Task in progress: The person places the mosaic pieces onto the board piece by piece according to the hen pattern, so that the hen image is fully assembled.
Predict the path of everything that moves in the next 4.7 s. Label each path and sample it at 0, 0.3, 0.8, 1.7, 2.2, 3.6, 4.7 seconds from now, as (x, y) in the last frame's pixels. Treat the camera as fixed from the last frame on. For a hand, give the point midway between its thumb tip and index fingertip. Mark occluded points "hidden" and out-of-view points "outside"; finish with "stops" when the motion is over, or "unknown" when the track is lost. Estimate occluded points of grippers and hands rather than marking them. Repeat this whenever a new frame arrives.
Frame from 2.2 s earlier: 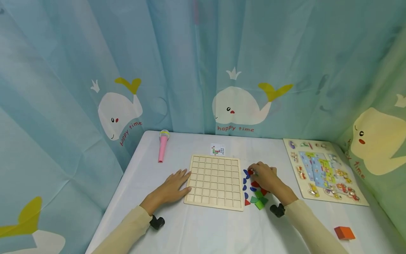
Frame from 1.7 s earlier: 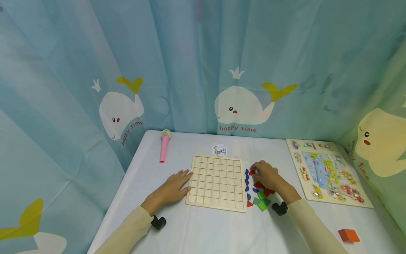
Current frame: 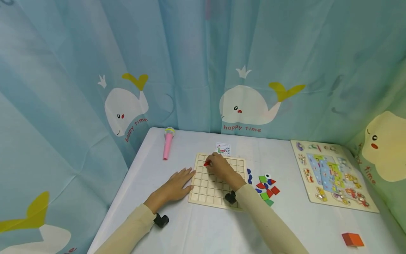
red triangle mosaic piece: (273, 181) (273, 181) (273, 181) (275, 177) (276, 177) (200, 168) (200, 169)
right hand: (214, 164) (214, 166) (233, 169) (283, 179) (284, 179) (208, 170) (207, 169)

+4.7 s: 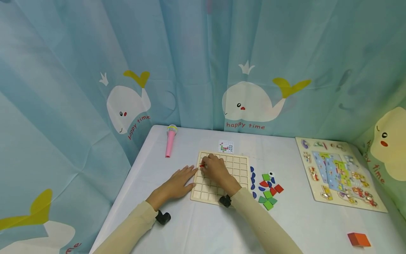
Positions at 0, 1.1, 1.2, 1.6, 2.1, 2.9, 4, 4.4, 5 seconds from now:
white eye mosaic piece: (271, 174) (271, 174) (271, 174) (271, 172) (269, 170) (268, 169) (227, 165) (212, 167) (207, 167)
right hand: (209, 167) (229, 163) (238, 163) (274, 172) (279, 172) (276, 171) (237, 166) (221, 168) (216, 170)

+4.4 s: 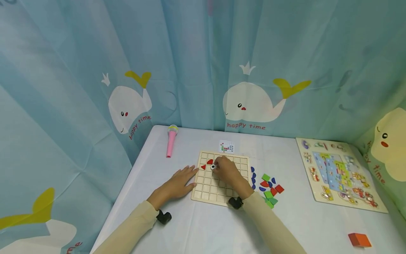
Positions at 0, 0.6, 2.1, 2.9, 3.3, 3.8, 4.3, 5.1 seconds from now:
light green square mosaic piece: (266, 178) (266, 178) (266, 178) (264, 173) (263, 170) (261, 169) (250, 166) (209, 173)
right hand: (222, 168) (217, 170) (218, 167) (269, 174) (273, 172) (269, 171) (259, 167) (217, 175)

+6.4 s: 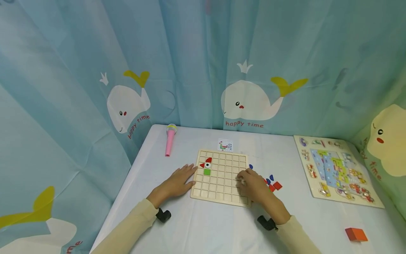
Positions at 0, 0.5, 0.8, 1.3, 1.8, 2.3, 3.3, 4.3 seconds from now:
light green square mosaic piece: (266, 191) (266, 190) (264, 189) (261, 188) (241, 177) (209, 178) (206, 178) (206, 178)
right hand: (245, 182) (276, 193) (273, 192) (270, 189) (249, 179) (218, 179) (216, 183) (281, 199)

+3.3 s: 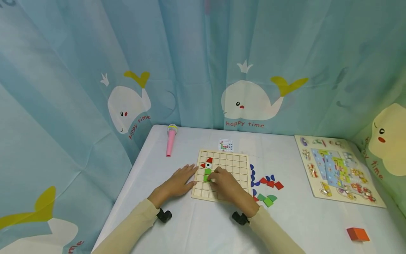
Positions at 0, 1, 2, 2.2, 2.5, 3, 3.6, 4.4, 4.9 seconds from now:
dark green quarter-circle mosaic piece: (261, 197) (261, 197) (259, 192) (259, 193) (256, 188) (219, 186) (206, 185) stops
right hand: (217, 183) (282, 199) (266, 196) (266, 197) (263, 191) (228, 188) (214, 189) (215, 186) (218, 188)

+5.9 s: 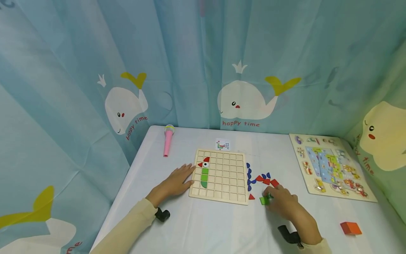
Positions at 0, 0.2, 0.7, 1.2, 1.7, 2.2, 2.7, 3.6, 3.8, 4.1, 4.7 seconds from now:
light green square mosaic piece: (264, 200) (262, 200) (256, 195) (234, 186) (211, 185) stops
right hand: (273, 203) (271, 203) (263, 197) (242, 188) (219, 187) (219, 188) (237, 189) (274, 199) (274, 198) (271, 198) (269, 197)

